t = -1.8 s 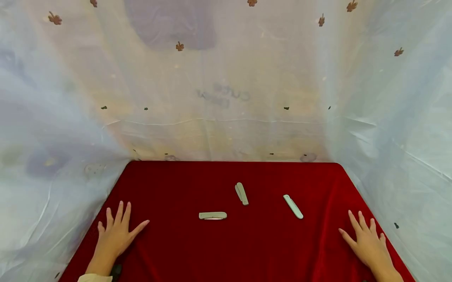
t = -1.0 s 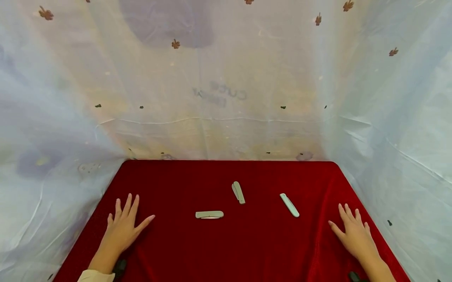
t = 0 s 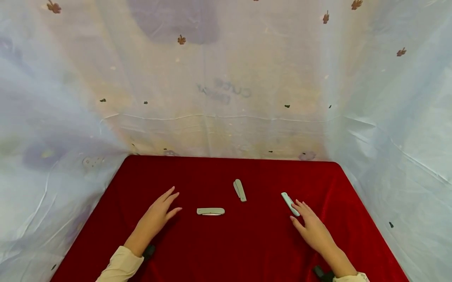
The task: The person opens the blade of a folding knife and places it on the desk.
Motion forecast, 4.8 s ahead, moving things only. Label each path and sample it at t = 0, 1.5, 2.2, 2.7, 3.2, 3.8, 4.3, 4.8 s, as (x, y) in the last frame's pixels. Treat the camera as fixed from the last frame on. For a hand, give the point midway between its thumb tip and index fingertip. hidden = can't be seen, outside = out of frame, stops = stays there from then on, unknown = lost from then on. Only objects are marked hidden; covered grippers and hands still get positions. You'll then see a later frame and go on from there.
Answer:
gray-green folding knife: (210, 211) (214, 211) (217, 215) (218, 215) (225, 212) (227, 216) stops
left hand: (175, 202) (211, 212) (214, 215) (216, 216) (223, 213) (226, 212) stops
right hand: (289, 212) (221, 225) (220, 222) (222, 221) (227, 213) (230, 211) (231, 213) (234, 213)

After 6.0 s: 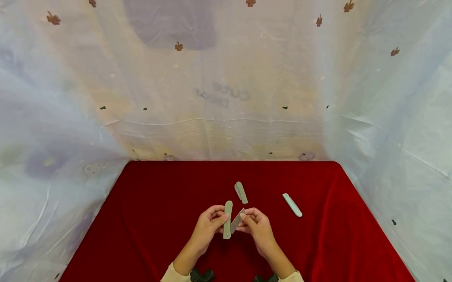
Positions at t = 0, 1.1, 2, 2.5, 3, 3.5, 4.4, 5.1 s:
gray-green folding knife: (228, 222) (218, 215) (214, 197) (213, 195) (214, 194) (210, 186) (203, 181) (204, 183)
left hand: (224, 213) (205, 206) (196, 197) (194, 196) (195, 195) (191, 188) (186, 184) (187, 185)
right hand: (239, 217) (238, 210) (236, 200) (234, 198) (233, 196) (229, 188) (219, 181) (219, 184)

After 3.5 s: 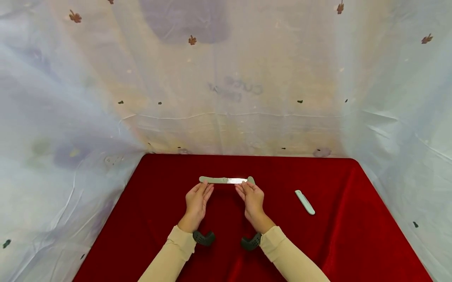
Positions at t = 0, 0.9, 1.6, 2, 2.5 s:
left hand: (203, 182) (198, 177) (199, 179) (199, 179) (214, 178)
right hand: (240, 182) (231, 175) (231, 179) (231, 179) (236, 175)

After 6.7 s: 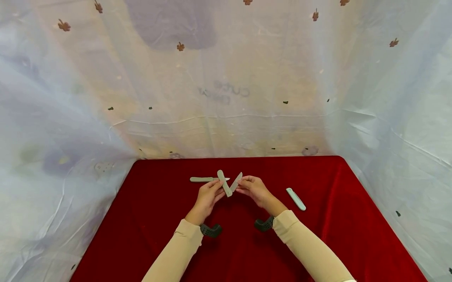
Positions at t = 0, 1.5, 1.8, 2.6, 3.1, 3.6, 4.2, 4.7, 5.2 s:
gray-green folding knife: (226, 186) (211, 182) (210, 184) stops
left hand: (219, 181) (196, 185) (196, 185) (194, 187) (194, 188) (194, 188) (207, 187) (240, 182) (275, 192)
right hand: (236, 182) (223, 184) (222, 186) (221, 186) (221, 186) (222, 186) (230, 185) (267, 177) (306, 183)

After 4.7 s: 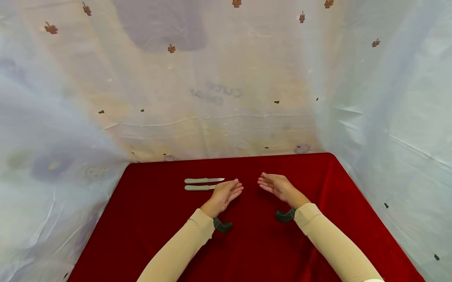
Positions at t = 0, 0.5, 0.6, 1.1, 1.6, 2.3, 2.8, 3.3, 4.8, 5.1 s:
pale blue folding knife: (290, 195) (290, 195) (290, 195) (290, 195) (290, 196) (286, 191) (281, 187) (274, 188) (233, 190) (227, 194)
left hand: (234, 181) (268, 189) (274, 192) (280, 196) (283, 196) (280, 194) (278, 189) (271, 183) (227, 181) (222, 185)
right hand: (261, 175) (298, 180) (302, 182) (296, 189) (294, 191) (290, 191) (283, 189) (276, 186) (235, 183) (231, 187)

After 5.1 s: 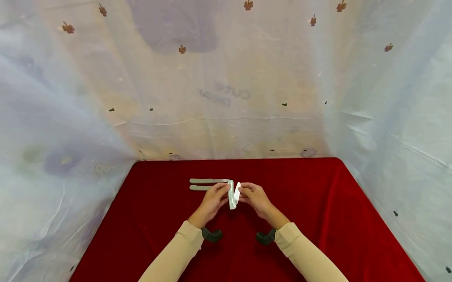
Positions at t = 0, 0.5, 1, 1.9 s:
pale blue folding knife: (232, 195) (221, 198) (213, 197) (212, 193)
left hand: (227, 186) (213, 188) (198, 190) (193, 194)
right hand: (236, 188) (231, 192) (228, 193) (226, 195)

